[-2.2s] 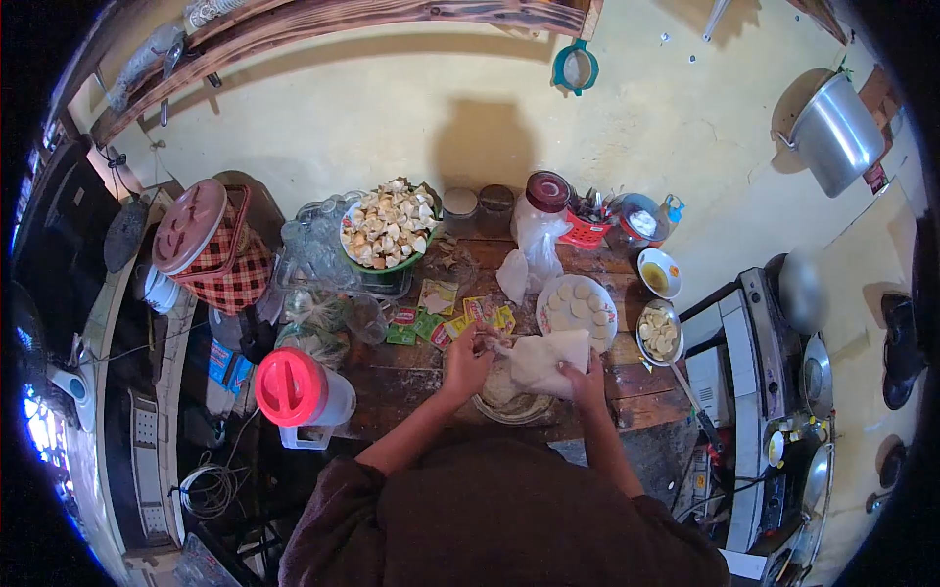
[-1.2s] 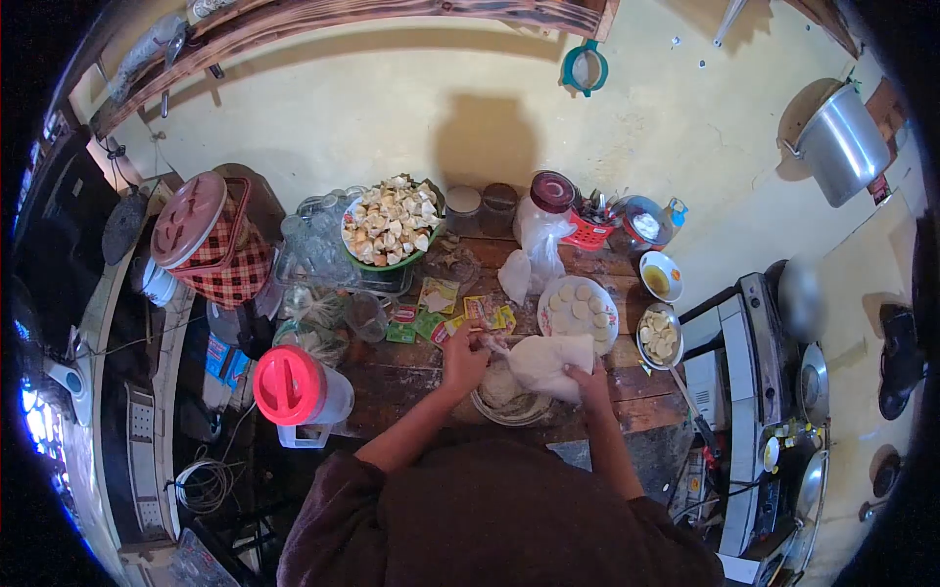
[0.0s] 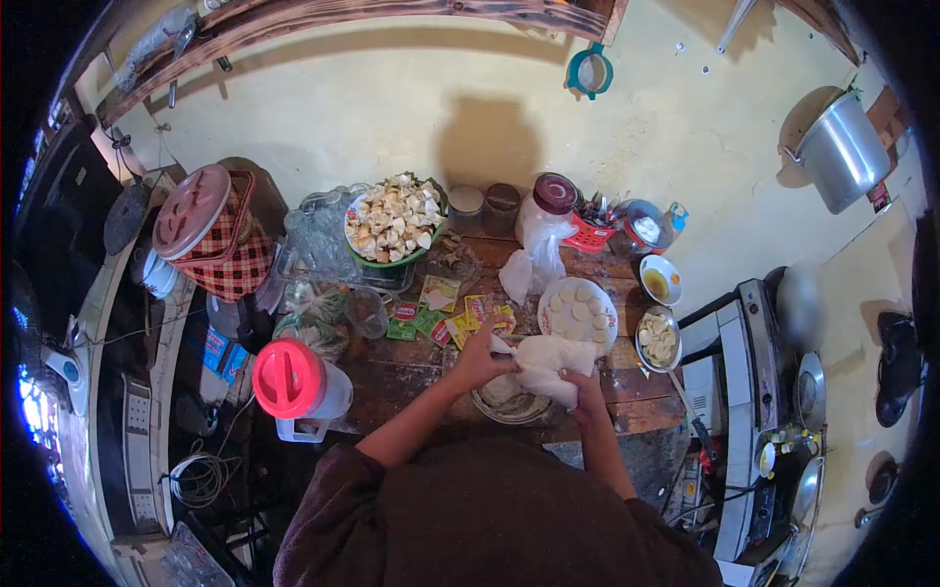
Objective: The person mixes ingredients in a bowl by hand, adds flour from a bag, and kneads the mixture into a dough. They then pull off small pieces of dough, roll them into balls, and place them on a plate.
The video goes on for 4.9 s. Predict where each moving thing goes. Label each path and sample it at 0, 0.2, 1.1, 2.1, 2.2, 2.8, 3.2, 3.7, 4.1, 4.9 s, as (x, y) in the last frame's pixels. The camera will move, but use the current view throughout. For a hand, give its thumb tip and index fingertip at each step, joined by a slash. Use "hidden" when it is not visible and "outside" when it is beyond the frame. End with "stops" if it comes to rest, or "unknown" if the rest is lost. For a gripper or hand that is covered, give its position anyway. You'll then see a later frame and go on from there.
plastic bag of flour: (554, 365) (554, 363) (562, 363) (528, 333) (527, 331) (519, 344) (518, 345) (520, 350) (502, 346) (409, 344)
left hand: (521, 372)/(507, 321) (521, 368)/(506, 319) (528, 349)/(536, 329) (532, 307)/(541, 286) (527, 301)/(534, 282) (518, 317)/(524, 300) (511, 312)/(516, 295) (505, 304)/(508, 290) (493, 305)/(498, 293) (390, 308)/(386, 301)
right hand: (561, 373)/(562, 354) (559, 371)/(562, 351) (575, 370)/(565, 357) (555, 362)/(541, 351) (549, 357)/(552, 336) (538, 339)/(538, 334) (548, 344)/(550, 340) (557, 349)/(560, 346) (532, 357)/(535, 350) (502, 395)/(495, 372)

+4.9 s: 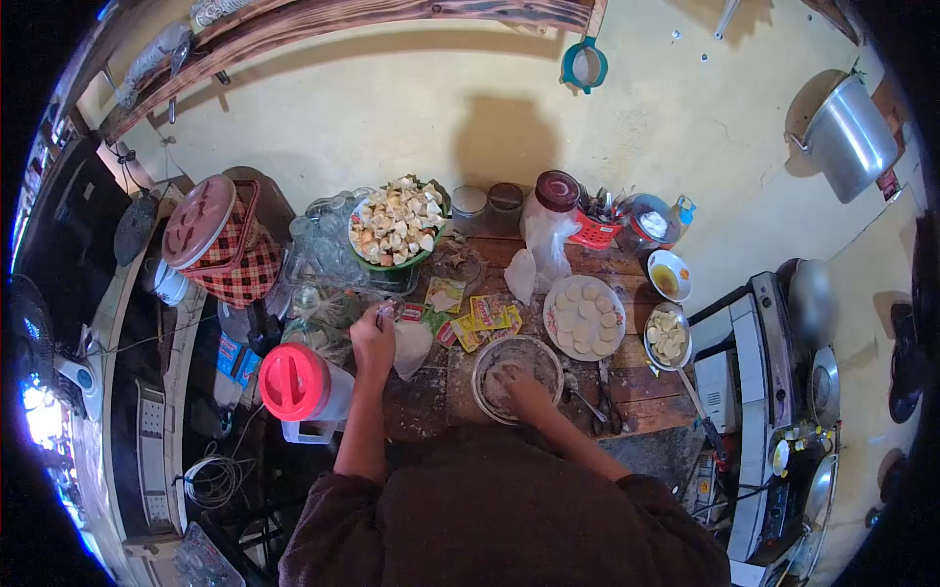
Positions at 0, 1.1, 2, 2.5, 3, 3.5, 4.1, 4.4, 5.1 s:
left hand: (390, 312)/(386, 304) (427, 320)/(416, 306) (479, 368)/(480, 339) stops
right hand: (506, 396)/(499, 373) (506, 410)/(499, 395) (496, 389)/(503, 370) (515, 372)/(513, 366) (514, 384)/(512, 379) (530, 378)/(526, 368) (519, 387)/(523, 378) (510, 386)/(509, 363) (516, 376)/(517, 370)

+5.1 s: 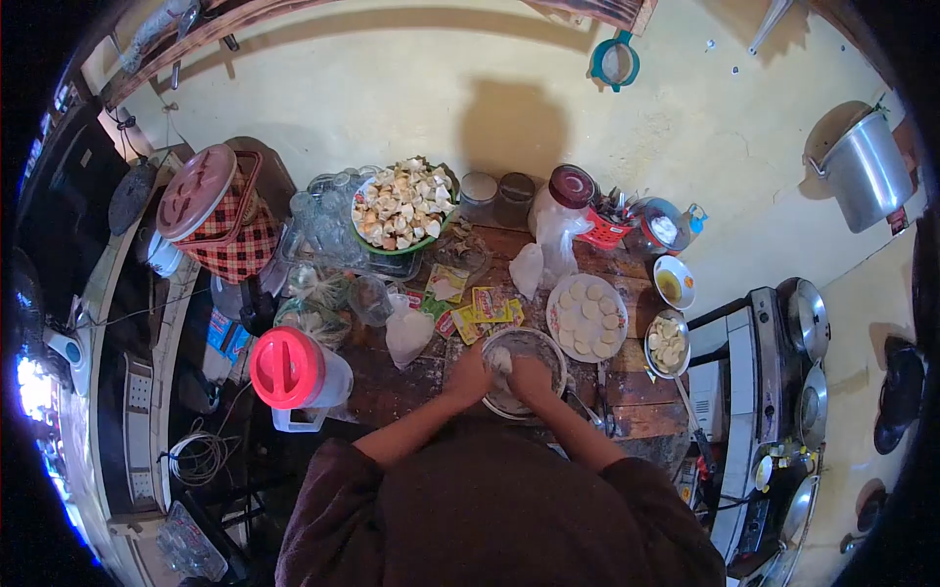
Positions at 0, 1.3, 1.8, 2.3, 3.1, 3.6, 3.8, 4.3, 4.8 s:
lump of dough: (501, 361) (510, 366) (501, 374) (510, 365) (506, 361) (510, 372) (507, 369) (506, 361) (506, 383)
right hand: (515, 373)/(516, 367) (527, 395)/(521, 380) (506, 381)/(507, 368) (523, 386)/(521, 369) (524, 370)/(526, 367) (509, 383)/(504, 363) (504, 378)/(502, 363) (521, 364)/(525, 355) (506, 395)/(501, 370)

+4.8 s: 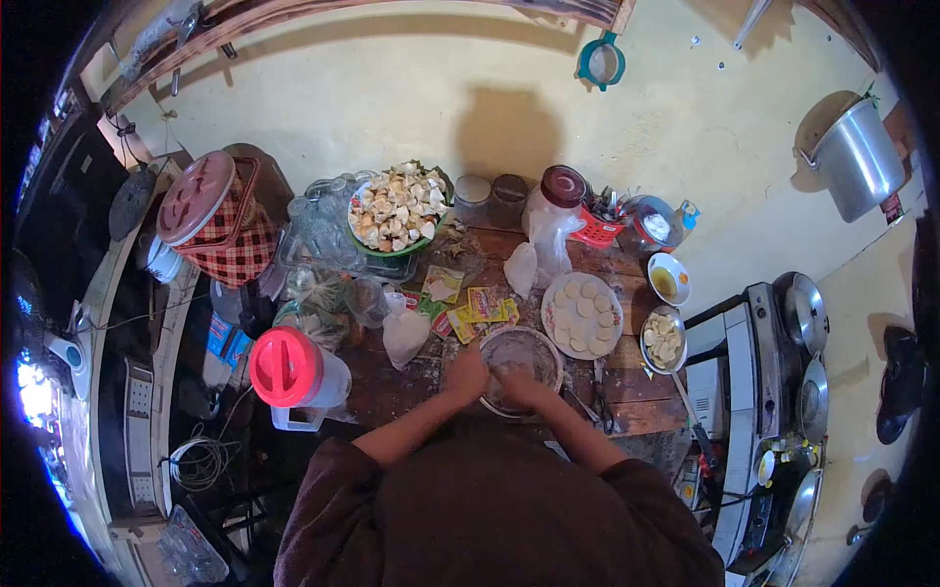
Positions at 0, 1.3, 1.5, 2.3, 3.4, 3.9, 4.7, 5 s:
lump of dough: (502, 382) (499, 377) (509, 372) (507, 365) (505, 381) (497, 363) stops
right hand: (503, 393)/(498, 368) (496, 389)/(504, 375) (508, 366)/(506, 368) (512, 369)/(516, 360) (510, 385)/(510, 379) (507, 372)/(507, 358) stops

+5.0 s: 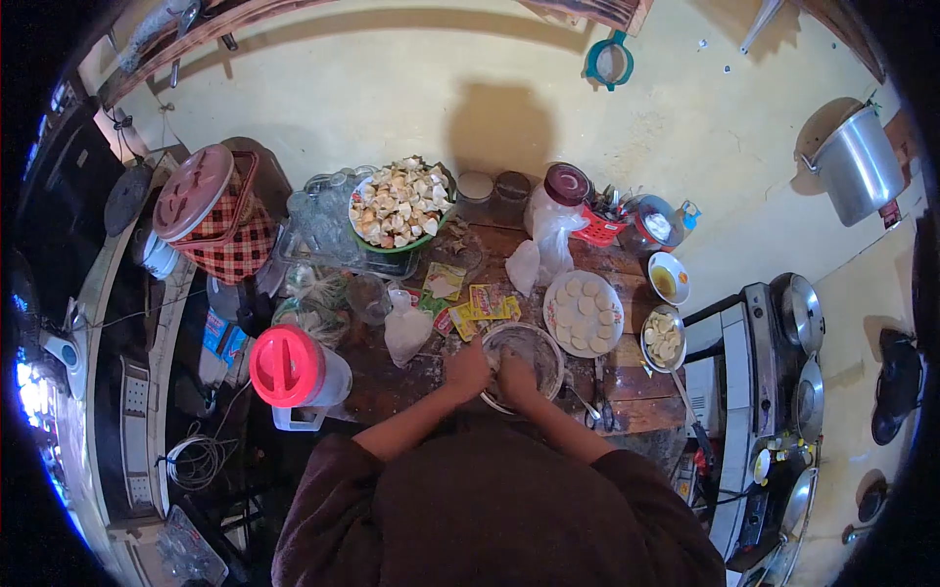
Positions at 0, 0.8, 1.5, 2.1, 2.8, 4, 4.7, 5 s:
lump of dough: (496, 362) (494, 364) (520, 347) (516, 358) (527, 362) (516, 343) (536, 353) (504, 333)
left hand: (482, 360)/(474, 343) (482, 361)/(470, 338) (504, 340)/(494, 323) (512, 327)/(510, 345) (532, 368)/(519, 334) (520, 340)/(514, 328) (489, 320)/(513, 326) (475, 313)/(511, 316)
right hand: (502, 372)/(507, 352) (491, 378)/(496, 361) (523, 361)/(522, 341) (539, 359)/(538, 348) (534, 338)/(507, 339) (544, 342)/(515, 340) (554, 333)/(537, 333) (510, 363)/(516, 335)

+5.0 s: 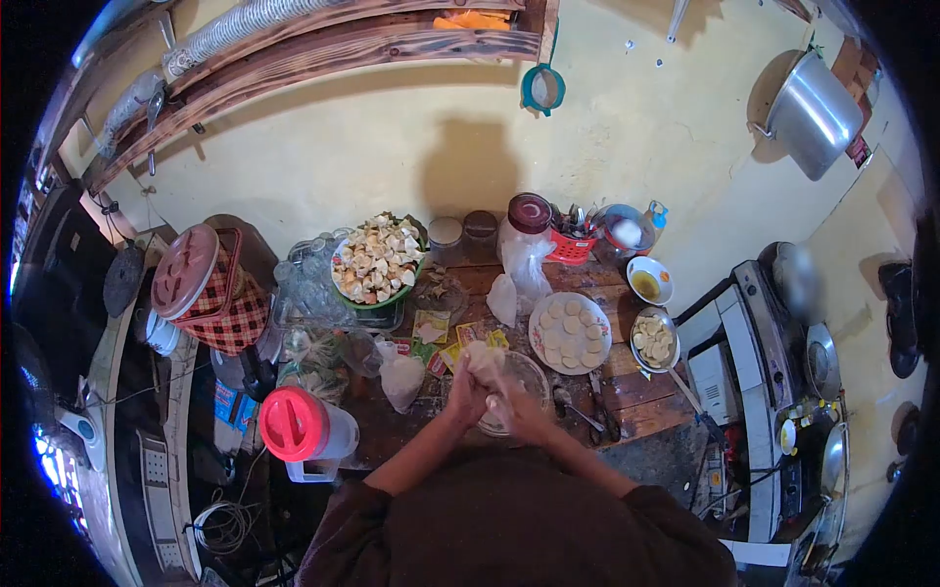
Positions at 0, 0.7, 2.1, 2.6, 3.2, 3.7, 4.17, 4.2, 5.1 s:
lump of dough: (486, 365) (517, 375) (515, 391) (514, 358) (495, 378) (534, 378) (486, 367) (485, 371) (532, 367)
left hand: (457, 352)/(493, 349) (527, 416)/(514, 357) (517, 416)/(511, 353) (479, 354)/(509, 357) (495, 360)/(489, 356) (454, 372)/(505, 345) (461, 345)/(484, 349) (462, 346)/(484, 352) (435, 353)/(513, 345)
right hand: (495, 392)/(497, 366) (528, 355)/(503, 358) (523, 363)/(499, 364) (506, 374)/(515, 349) (523, 362)/(490, 372) (550, 349)/(533, 353) (500, 398)/(493, 377) (506, 394)/(501, 376) (560, 343)/(542, 346)

